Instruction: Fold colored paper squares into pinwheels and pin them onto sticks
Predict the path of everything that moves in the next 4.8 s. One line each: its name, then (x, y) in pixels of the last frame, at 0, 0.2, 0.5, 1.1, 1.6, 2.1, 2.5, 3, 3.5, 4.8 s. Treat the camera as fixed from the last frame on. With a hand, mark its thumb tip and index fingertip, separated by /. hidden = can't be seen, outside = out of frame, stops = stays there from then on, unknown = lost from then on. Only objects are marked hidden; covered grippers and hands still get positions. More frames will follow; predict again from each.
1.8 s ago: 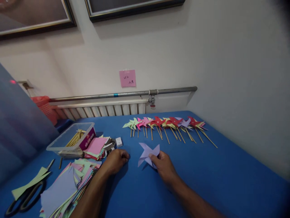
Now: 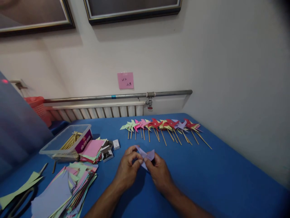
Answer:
left hand: (139, 160)/(142, 163) (140, 160)/(142, 162) (140, 159)/(142, 162) (140, 159)/(141, 162) (139, 159)/(140, 163) (139, 159)/(139, 163) (139, 158)/(139, 162) (142, 155)/(138, 155) (143, 160)/(140, 161) (139, 148)/(135, 158)

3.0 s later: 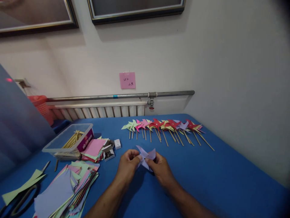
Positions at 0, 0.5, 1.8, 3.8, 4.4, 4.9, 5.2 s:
wooden stick: hidden hidden hidden hidden (136, 148) (138, 158) hidden
left hand: (144, 155)/(140, 155) (145, 160)/(141, 161) (141, 148)/(137, 158) (71, 127)/(68, 131) (132, 153)/(136, 155) (136, 159)/(138, 167) (136, 160)/(139, 166)

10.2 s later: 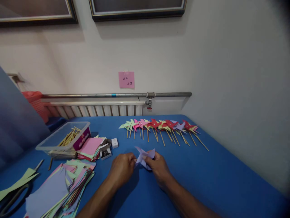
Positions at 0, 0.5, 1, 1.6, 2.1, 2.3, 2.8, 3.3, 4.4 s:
lavender paper pinwheel: (145, 157) (145, 156) (145, 156) (145, 156) (144, 156) (141, 150) (134, 142) (138, 141) (138, 141)
wooden stick: hidden hidden hidden hidden hidden (129, 173) (134, 165) (137, 162) (138, 158)
small metal thumbtack: hidden hidden hidden hidden (144, 156) (141, 150) (134, 141) (138, 141) (138, 140)
left hand: (133, 159)/(135, 165) (132, 160)/(135, 167) (133, 161)/(135, 167) (133, 161)/(135, 167) (134, 167)/(134, 169) (135, 162)/(132, 164) (138, 152)/(132, 157) (140, 157)/(136, 159) (141, 161)/(136, 163)
right hand: (143, 156)/(145, 156) (144, 155)/(146, 156) (143, 155)/(147, 157) (144, 155)/(147, 156) (143, 153)/(145, 153) (148, 145)/(147, 149) (134, 166)/(137, 171) stops

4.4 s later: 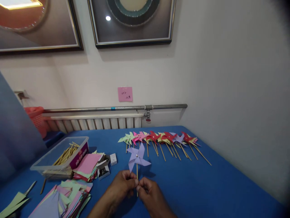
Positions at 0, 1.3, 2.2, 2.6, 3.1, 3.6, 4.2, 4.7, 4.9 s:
lavender paper pinwheel: (137, 156) (137, 156) (137, 156) (137, 155) (133, 152) (136, 152) stops
wooden stick: (137, 177) (138, 177) (138, 178) (138, 176) (135, 171) (138, 171) stops
small metal thumbtack: (137, 156) (137, 155) (137, 156) (137, 155) (133, 152) (136, 151) stops
left hand: (141, 181)/(135, 182) (142, 180)/(135, 182) (141, 180)/(135, 183) (141, 179)/(136, 182) (139, 174)/(134, 179) (142, 175)/(136, 182) stops
right hand: (134, 186)/(138, 192) (136, 186)/(139, 191) (136, 186)/(139, 191) (136, 187)/(139, 191) (137, 188)/(138, 190) (140, 186)/(140, 188) (141, 185)/(140, 188) (141, 184)/(140, 187) (142, 182)/(140, 186)

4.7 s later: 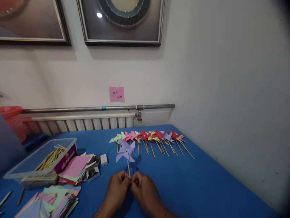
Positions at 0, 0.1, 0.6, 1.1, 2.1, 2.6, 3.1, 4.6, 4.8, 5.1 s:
lavender paper pinwheel: (126, 151) (127, 151) (152, 133) stops
wooden stick: (129, 169) (129, 169) (156, 147) stops
pink paper square: (75, 167) (75, 167) (75, 167) (75, 167) (75, 167) (75, 167) (75, 167) (79, 160) (79, 158) (78, 154)
left hand: (132, 174)/(127, 183) (134, 174)/(127, 183) (136, 176)/(128, 185) (135, 177)/(129, 185) (128, 175)/(127, 183) (125, 178)/(126, 182) (79, 160)/(80, 164) (82, 162)/(80, 172) unknown
right hand: (132, 181)/(130, 185) (133, 180)/(131, 184) (158, 153)/(155, 155) (158, 150)/(156, 152) (121, 187)/(124, 199) (116, 198)/(120, 209) (117, 195)/(126, 208) (116, 193)/(127, 205) (116, 192)/(127, 204) (120, 188)/(125, 199)

